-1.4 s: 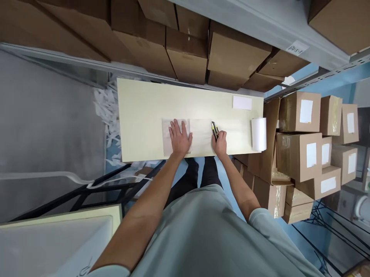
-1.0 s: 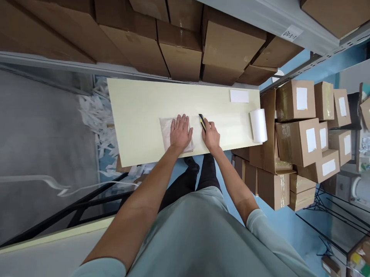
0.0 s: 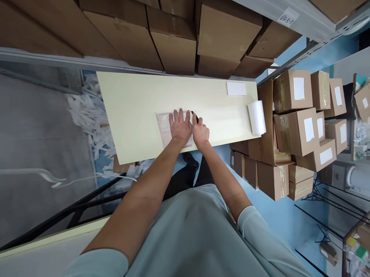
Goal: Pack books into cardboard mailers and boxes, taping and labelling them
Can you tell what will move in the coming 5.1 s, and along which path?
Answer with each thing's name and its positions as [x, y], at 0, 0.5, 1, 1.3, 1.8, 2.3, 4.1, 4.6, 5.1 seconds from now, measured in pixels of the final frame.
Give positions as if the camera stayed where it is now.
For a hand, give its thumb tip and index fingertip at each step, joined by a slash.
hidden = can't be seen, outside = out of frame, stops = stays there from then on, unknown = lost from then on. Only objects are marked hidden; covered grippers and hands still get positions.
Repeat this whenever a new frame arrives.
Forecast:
slim yellow and black utility knife: [196, 119] [199, 131] [203, 147] [215, 118] [258, 15] outside outside stops
book wrapped in white paper: [174, 129] [174, 129] [174, 129] [174, 129] [174, 129] [174, 129] [141, 111] [108, 78] [122, 92]
left hand: [190, 122]/[189, 111] [191, 123]/[189, 110] [190, 121]/[188, 111] [190, 120]/[188, 111] [212, 6]/outside [192, 11]/[194, 7] [126, 113]/[121, 113] [98, 96]/[85, 75] [115, 105]/[105, 94]
right hand: [193, 124]/[191, 112] [199, 138]/[196, 127] [203, 154]/[201, 143] [206, 159]/[201, 150] [250, 40]/[249, 17] outside unknown

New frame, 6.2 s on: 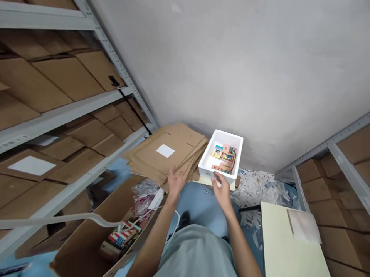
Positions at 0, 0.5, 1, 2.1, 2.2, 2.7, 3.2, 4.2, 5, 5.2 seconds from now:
cardboard box with white label: [169, 148] [159, 149] [151, 144] outside outside outside outside outside outside outside
right hand: [212, 178]/[211, 173] [166, 174]/[164, 172] [165, 171]/[164, 170] outside outside outside outside outside outside outside

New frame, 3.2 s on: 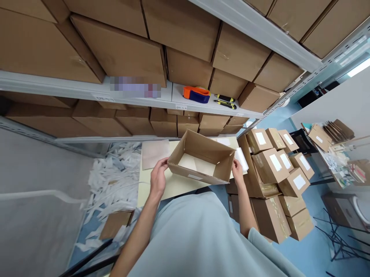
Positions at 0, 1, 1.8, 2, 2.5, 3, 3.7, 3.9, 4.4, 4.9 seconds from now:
cardboard box with white label: [202, 158] [210, 149] [213, 149] [213, 151] [208, 153] [203, 159] [206, 162] stops
orange and blue tape dispenser: [197, 94] [197, 94] [197, 94] [197, 94] [197, 94] [197, 94] [193, 95] [194, 95] [206, 114] [217, 132]
left hand: [167, 163]/[169, 158] [198, 151]/[198, 147] [202, 142]/[197, 134] [197, 144]/[195, 144] [194, 148]/[183, 138] [190, 155]/[181, 145] [188, 124]/[184, 113] [187, 111]/[183, 99] [196, 127]/[196, 124] [211, 131]/[210, 127]
right hand: [231, 160]/[229, 160] [228, 151]/[226, 150] [228, 139]/[226, 142] [233, 141]/[231, 141] [230, 143]/[225, 145] [225, 147]/[224, 149] [198, 102]/[199, 91] [195, 100]/[196, 91] [204, 117]/[203, 112] [216, 137]/[212, 132]

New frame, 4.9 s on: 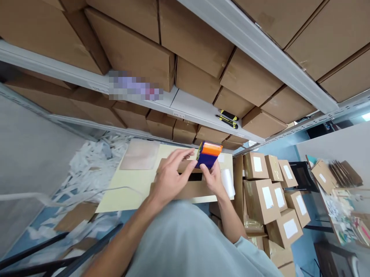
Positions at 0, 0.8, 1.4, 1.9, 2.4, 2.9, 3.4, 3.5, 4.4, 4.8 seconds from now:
cardboard box with white label: [192, 182] [192, 182] [192, 182] [192, 182] [192, 182] [192, 182] [192, 182] [192, 182] [185, 180] [183, 179]
orange and blue tape dispenser: [208, 155] [205, 174] [195, 181] [211, 186] [207, 173] [203, 177] [201, 178] [201, 177] [202, 177] [236, 178]
left hand: [194, 160]/[196, 152] [195, 178]/[200, 177] [186, 175]/[186, 178] [142, 182]/[140, 185] [147, 176]/[145, 182] [150, 177]/[147, 181] [152, 178]/[150, 180] [155, 178]/[154, 179] [162, 174]/[162, 170] [160, 174]/[159, 171]
right hand: [201, 165]/[202, 155] [206, 190]/[205, 180] [197, 195]/[202, 186] [209, 195]/[216, 190] [205, 180]/[211, 177] [201, 183]/[207, 180] [197, 183]/[207, 180] [197, 182]/[207, 180] [199, 184]/[212, 186] [237, 181]/[243, 181]

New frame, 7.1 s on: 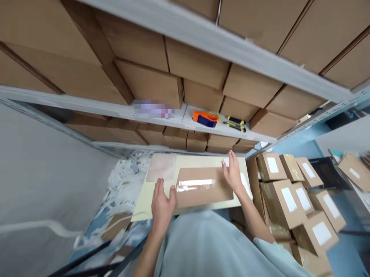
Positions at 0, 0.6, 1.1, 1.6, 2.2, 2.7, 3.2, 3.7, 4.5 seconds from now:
cardboard box with white label: [203, 187] [206, 182] [220, 178] [224, 175] [206, 177] [208, 180] [209, 184] [214, 181] [216, 182]
roll of white wrapping paper: [246, 186] [246, 186] [246, 186] [246, 186] [246, 186] [246, 186] [246, 186] [246, 186] [250, 173]
left hand: [172, 184]/[163, 174] [187, 180]/[186, 180] [196, 175]/[194, 167] [196, 168]/[192, 157] [189, 192]/[181, 195] [189, 165]/[189, 168] [182, 193]/[183, 193] [204, 169]/[200, 161] [200, 168]/[201, 166]
right hand: [222, 160]/[226, 149] [229, 176]/[226, 172] [249, 171]/[243, 165] [263, 173]/[254, 163] [229, 197]/[227, 191] [230, 166]/[225, 172] [239, 184]/[231, 187] [232, 164]/[230, 165] [262, 179]/[262, 176]

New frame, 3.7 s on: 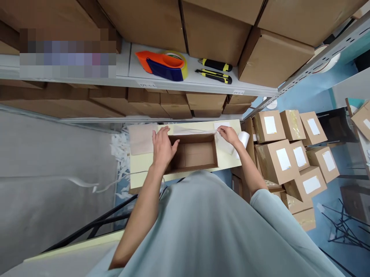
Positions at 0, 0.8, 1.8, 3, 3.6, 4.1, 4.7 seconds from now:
book wrapped in white paper: [142, 139] [142, 139] [142, 139] [139, 139] [144, 138] [144, 137] [97, 130]
cardboard box with white label: [192, 152] [192, 154] [176, 152] [158, 153] [159, 154] [162, 154] [154, 167]
left hand: [179, 139]/[174, 130] [173, 139]/[176, 137] [148, 164]/[151, 158] [157, 139]/[148, 135] [138, 139]/[125, 141] [138, 140]/[131, 138] [95, 143]/[103, 132]
right hand: [218, 130]/[216, 131] [254, 143]/[255, 140] [214, 149]/[215, 152] [179, 163]/[185, 162] [181, 162]/[185, 162] [183, 167]/[185, 166] [118, 153]/[147, 116]

